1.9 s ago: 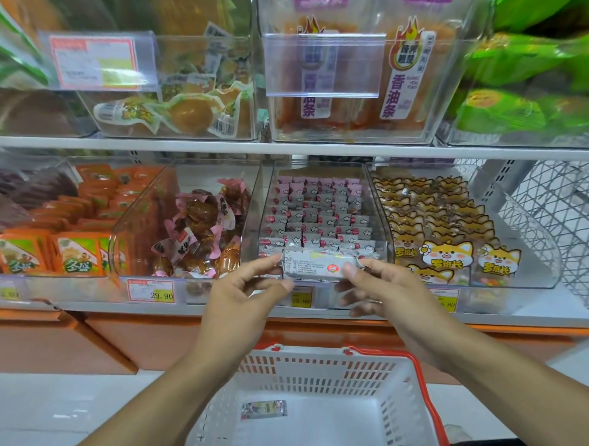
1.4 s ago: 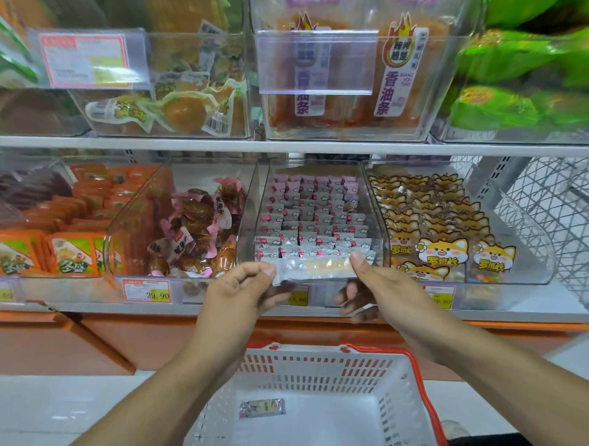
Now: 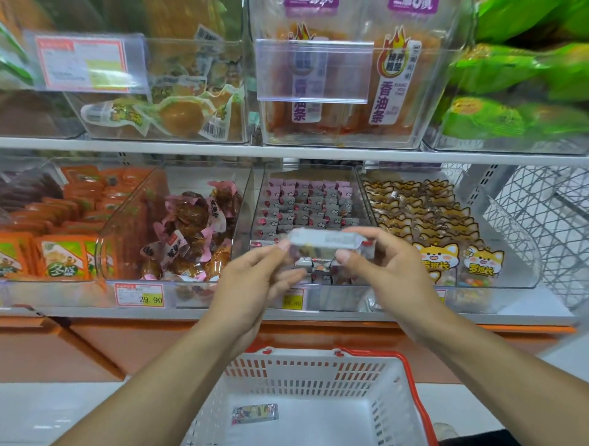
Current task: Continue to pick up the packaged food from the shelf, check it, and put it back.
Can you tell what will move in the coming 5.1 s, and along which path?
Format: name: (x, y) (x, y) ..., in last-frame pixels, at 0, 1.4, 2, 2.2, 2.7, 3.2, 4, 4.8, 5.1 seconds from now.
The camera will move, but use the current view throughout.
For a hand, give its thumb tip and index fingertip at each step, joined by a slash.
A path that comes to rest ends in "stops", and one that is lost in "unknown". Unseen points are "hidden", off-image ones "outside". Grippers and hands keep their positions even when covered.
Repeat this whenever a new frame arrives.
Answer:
silver-grey snack bar packet: (326, 244) (354, 189) hidden hidden hidden hidden hidden hidden hidden
pink snack bar packet: hidden hidden hidden hidden (342, 224) (306, 271) (306, 266) (308, 269) (304, 272)
left hand: (285, 241)/(297, 246) (357, 227)/(352, 214) (358, 231)/(354, 212) (357, 231)/(354, 212) (299, 216)/(293, 206) (267, 276)/(269, 269) (259, 274)/(254, 257) (260, 273)/(263, 254) (273, 270)/(269, 258)
right hand: (337, 254)/(339, 231) (353, 198)/(346, 181) (351, 185)/(352, 192) (355, 180)/(352, 182) (375, 213)/(371, 213) (350, 265)/(342, 262) (349, 275)/(348, 270) (331, 277)/(331, 269) (336, 268)/(321, 293)

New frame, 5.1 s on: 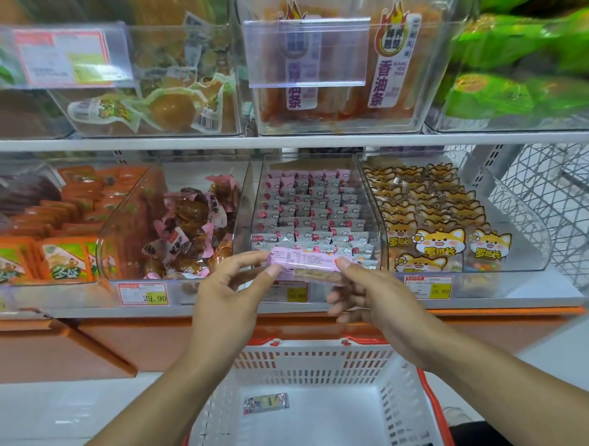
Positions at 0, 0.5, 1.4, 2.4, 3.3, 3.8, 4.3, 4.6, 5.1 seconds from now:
pink snack bar packet: (306, 265) (307, 261) (308, 272) (339, 233) hidden hidden hidden hidden hidden
silver-grey snack bar packet: hidden hidden hidden hidden hidden hidden (338, 169) (334, 201) (302, 251)
left hand: (276, 264)/(271, 252) (258, 261)/(267, 264) (266, 273)/(275, 261) (302, 269)/(294, 245) (334, 284)/(330, 244) (329, 286)/(325, 242) (322, 278)/(320, 240) (286, 230)/(281, 219) (257, 258)/(265, 255)
right hand: (339, 259)/(325, 284) (351, 257)/(346, 280) (342, 254)/(330, 267) (362, 228)/(372, 219) unknown

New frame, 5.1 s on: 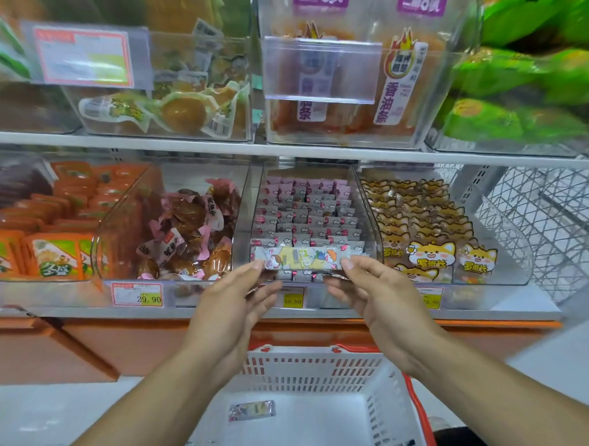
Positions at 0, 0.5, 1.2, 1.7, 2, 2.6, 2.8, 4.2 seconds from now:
silver-grey snack bar packet: (302, 257) (307, 261) (309, 257) (319, 262) (316, 260) (304, 260) (301, 263) (347, 178)
left hand: (258, 263)/(264, 260) (265, 267)/(265, 259) (264, 265)/(267, 256) (274, 266)/(286, 261) (270, 265)/(280, 269) (253, 266)/(264, 270) (254, 265)/(265, 272) (319, 288)/(314, 251)
right hand: (342, 262)/(336, 262) (345, 270)/(345, 258) (330, 275)/(341, 242) (345, 260)/(347, 233) (357, 252)/(335, 253) (354, 263)/(343, 235) (328, 284)/(328, 240) (355, 185)/(352, 177)

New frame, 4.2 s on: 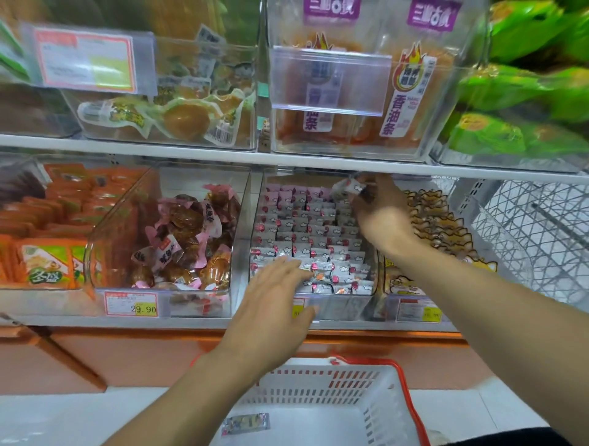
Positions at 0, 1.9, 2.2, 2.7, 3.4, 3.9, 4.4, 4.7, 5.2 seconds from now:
silver-grey snack bar packet: hidden (334, 187) (306, 262) (304, 270) (307, 268) (312, 274) (316, 277) (315, 274) (317, 267)
left hand: (320, 299)/(315, 262) (304, 268)/(297, 245) (270, 258)/(270, 257) (267, 276)/(257, 273) (262, 270)/(265, 264) (257, 269)/(265, 265) (298, 286)/(296, 268) (285, 268)/(290, 274) (277, 265)/(286, 272)
right hand: (356, 195)/(353, 187) (360, 198)/(357, 189) (339, 272)/(334, 271) (346, 270)/(341, 269) (348, 271)/(343, 268) (325, 293)/(324, 264) (348, 261)/(327, 257) (324, 301)/(332, 241) (347, 258)/(331, 276)

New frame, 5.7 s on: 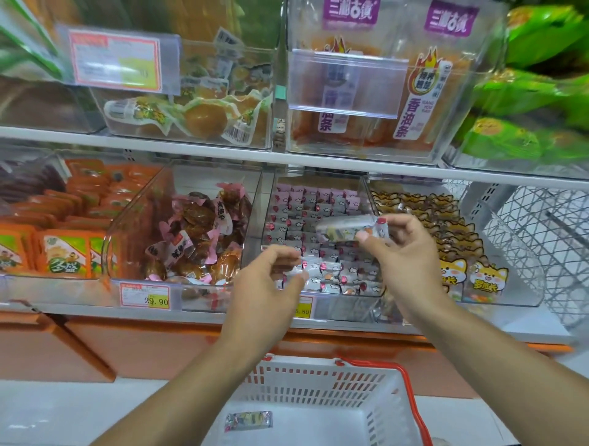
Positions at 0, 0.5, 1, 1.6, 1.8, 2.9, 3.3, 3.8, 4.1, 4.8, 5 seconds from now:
silver-grey snack bar packet: (352, 229) (333, 190) hidden hidden hidden hidden hidden hidden hidden hidden hidden
silver-grey snack bar packet: hidden hidden hidden (333, 188) (326, 243) (311, 271) (315, 281) (322, 274) (314, 274) (323, 273) (331, 258)
left hand: (304, 272)/(301, 256) (323, 301)/(322, 264) (319, 303)/(317, 264) (306, 264)/(299, 240) (279, 246)/(279, 240) (265, 266)/(274, 276) (271, 271)/(281, 265) (286, 273)/(285, 271) (273, 264)/(276, 270) (283, 279)/(289, 281) (292, 267)/(298, 262)
right hand: (362, 233)/(378, 218) (337, 193)/(333, 183) (317, 202)/(308, 201) (354, 190)/(349, 188) (355, 248)/(349, 242) (351, 273)/(342, 246) (342, 278)/(341, 253) (355, 265)/(339, 273) (359, 271)/(340, 257) (355, 259)/(354, 268) (346, 261)/(352, 250)

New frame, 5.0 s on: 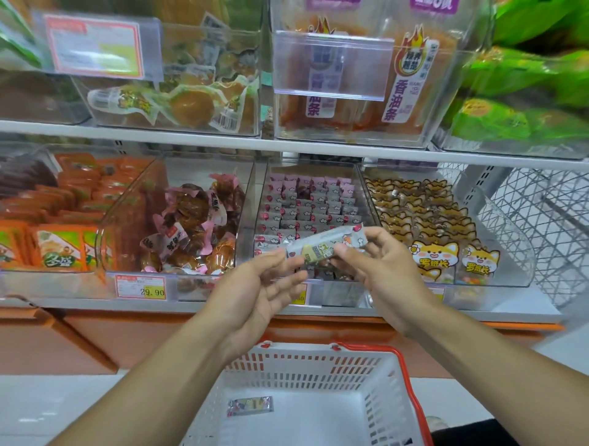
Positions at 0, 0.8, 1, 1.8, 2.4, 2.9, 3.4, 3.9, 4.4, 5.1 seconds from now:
pink snack bar packet: hidden hidden hidden (305, 167) (305, 250) (318, 262) (317, 260) (308, 258) (316, 256) (318, 166)
left hand: (285, 254)/(291, 250) (314, 281)/(312, 249) (315, 281)/(313, 250) (305, 267)/(303, 240) (264, 249)/(263, 249) (286, 265)/(272, 243) (291, 269)/(285, 241) (279, 250)/(282, 280) (280, 248)/(276, 268) (312, 249)/(306, 225)
right hand: (338, 246)/(344, 236) (312, 193)/(305, 183) (301, 186)/(294, 172) (318, 166)/(328, 160) (350, 249)/(343, 248) (334, 278)/(333, 250) (344, 245)/(332, 270) (334, 271)/(326, 237) (342, 255)/(331, 251) (307, 170)/(314, 172)

